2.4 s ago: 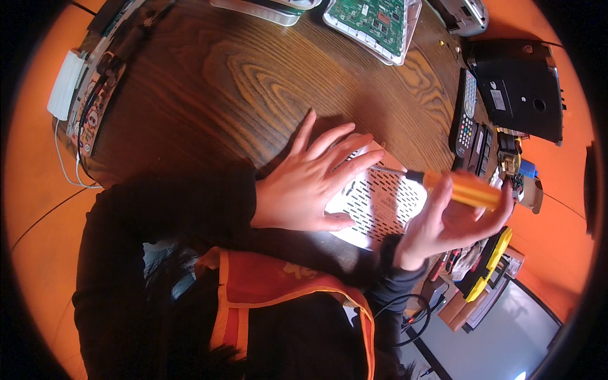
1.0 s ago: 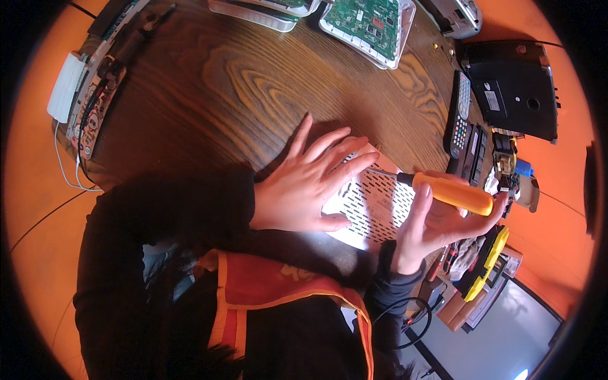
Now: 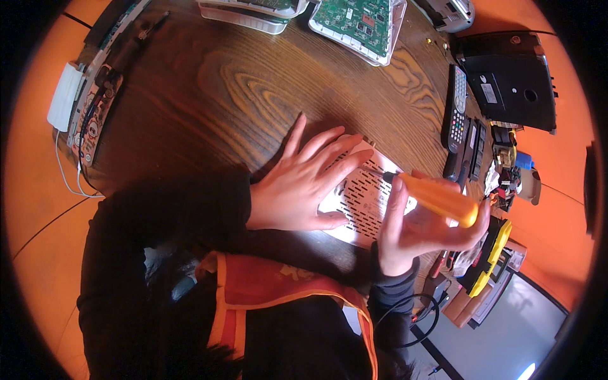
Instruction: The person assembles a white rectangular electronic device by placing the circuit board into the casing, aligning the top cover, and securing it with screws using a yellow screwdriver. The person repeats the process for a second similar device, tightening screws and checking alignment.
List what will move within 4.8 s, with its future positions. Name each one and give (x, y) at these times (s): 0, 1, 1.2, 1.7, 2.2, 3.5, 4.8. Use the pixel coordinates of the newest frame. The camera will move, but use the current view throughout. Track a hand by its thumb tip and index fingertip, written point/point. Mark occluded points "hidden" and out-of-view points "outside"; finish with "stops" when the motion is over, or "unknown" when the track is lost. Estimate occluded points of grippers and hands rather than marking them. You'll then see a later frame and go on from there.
yellow screwdriver: (420, 190) (429, 185) (475, 207) (461, 251) (452, 227) (408, 215) hidden
small screw: hidden hidden hidden hidden (427, 193) (339, 197) (324, 182)
left hand: (341, 219)/(365, 150) (342, 218)/(364, 150) (337, 217)/(361, 151) (309, 199)/(343, 137) (299, 194)/(332, 127) (327, 193)/(336, 191) (322, 167)/(317, 174)
right hand: (398, 177)/(494, 200) (416, 181)/(493, 191) (470, 205)/(513, 223) (464, 251)/(468, 278) (456, 227)/(467, 243) (412, 217)/(450, 218) unknown

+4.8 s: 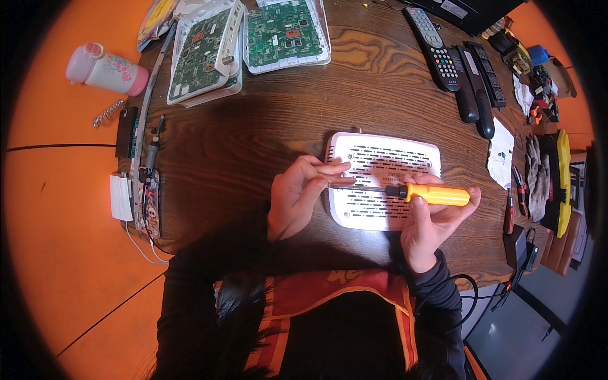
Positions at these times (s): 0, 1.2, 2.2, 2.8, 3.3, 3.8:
yellow screwdriver: hidden (499, 210) (475, 223) (476, 216) (474, 220) (475, 223)
small screw: (330, 185) (433, 192) hidden hidden hidden hidden
left hand: (321, 174)/(321, 181) (301, 186)/(318, 148) (398, 272)/(412, 252) (429, 364)/(438, 355) (425, 372)/(433, 362) (309, 125)/(317, 127)

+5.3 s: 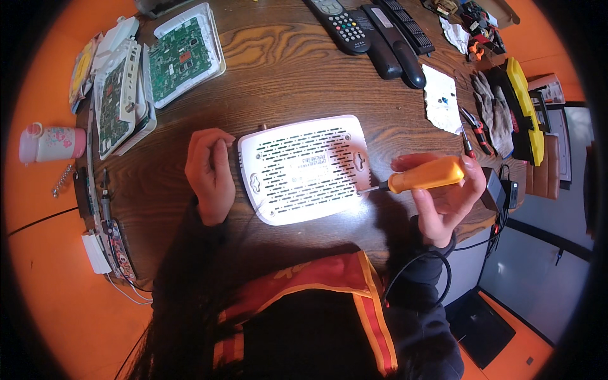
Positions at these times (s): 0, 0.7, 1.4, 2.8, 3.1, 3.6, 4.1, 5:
yellow screwdriver: (412, 179) (413, 179) (411, 194) (409, 191) (404, 195) (392, 185) (385, 191) (405, 196)
left hand: (220, 140)/(226, 139) (220, 140)/(227, 139) (221, 141)/(228, 140) (222, 141)/(229, 142) (215, 143)/(222, 143) (203, 139)/(212, 138) (204, 139)/(213, 138) (244, 152)/(250, 132)
right hand: (410, 192)/(465, 146) (398, 205)/(453, 167) (406, 219)/(444, 186) (391, 212)/(443, 180) (378, 212)/(414, 183) (385, 208)/(381, 162) (379, 216)/(378, 171) (398, 214)/(425, 177)

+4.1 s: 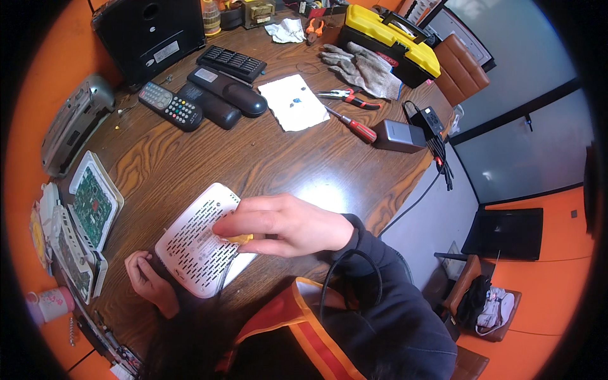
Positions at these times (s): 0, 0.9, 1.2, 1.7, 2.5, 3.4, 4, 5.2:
yellow screwdriver: (237, 237) (256, 230) (349, 112) (311, 120) (242, 179) (235, 195) (232, 209) (230, 267)
white vented electronic device: (204, 240) (204, 240) (204, 240) (204, 240) (204, 240) (204, 240) (204, 240) (193, 262)
small screw: hidden hidden hidden hidden (206, 222) (201, 234) (182, 248) (200, 287)
left hand: (139, 258)/(145, 254) (169, 253)/(163, 236) (171, 255)/(167, 240) (171, 254)/(168, 241) (197, 253)/(176, 242) (185, 254)/(178, 252) (177, 251)/(174, 251) (145, 264)/(137, 237)
right hand: (250, 257)/(216, 229) (272, 243)/(251, 209) (345, 112)/(399, 91) (300, 126)/(342, 98) (242, 178)/(276, 128) (233, 196)/(264, 143) (232, 214)/(268, 159) (227, 285)/(277, 223)

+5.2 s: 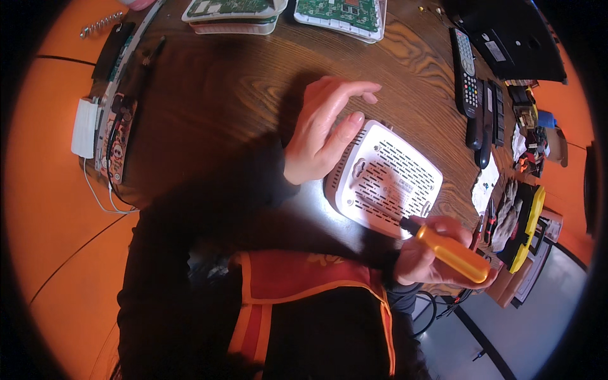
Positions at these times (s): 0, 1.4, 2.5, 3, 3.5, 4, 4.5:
yellow screwdriver: (429, 238) (414, 232) (401, 244) (397, 247) (395, 249) (399, 246) (393, 251)
small screw: (353, 195) (348, 202) (349, 202) (347, 202) stops
left hand: (357, 115)/(371, 86) (364, 121)/(374, 93) (365, 120)/(376, 101) (363, 120)/(374, 101) (365, 121)/(376, 100) (369, 126)/(378, 105) (381, 152)/(382, 127)
right hand: (425, 252)/(498, 275) (391, 243)/(476, 243) (375, 257)/(397, 220) (383, 284)/(396, 236) (389, 291)/(405, 236) (371, 265)/(388, 233) (375, 298)/(385, 232)

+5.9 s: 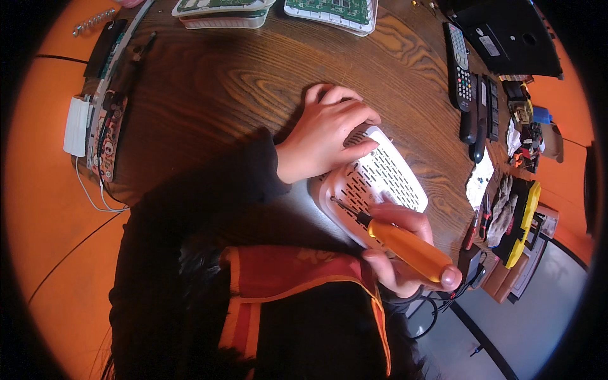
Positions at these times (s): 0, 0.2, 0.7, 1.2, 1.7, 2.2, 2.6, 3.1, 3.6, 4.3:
yellow screwdriver: (391, 237) (385, 245) (382, 246) (379, 254) (382, 243) (371, 260) (397, 251) (375, 260) (385, 244) (375, 252)
right hand: (378, 274)/(381, 219) (394, 294)/(377, 224) (351, 262)/(396, 246) (360, 306)/(365, 223) (360, 272)/(368, 213) (367, 317)/(374, 241) (373, 255)/(468, 280) (384, 323)/(364, 238) (344, 255)/(380, 226) (356, 318)/(358, 227)

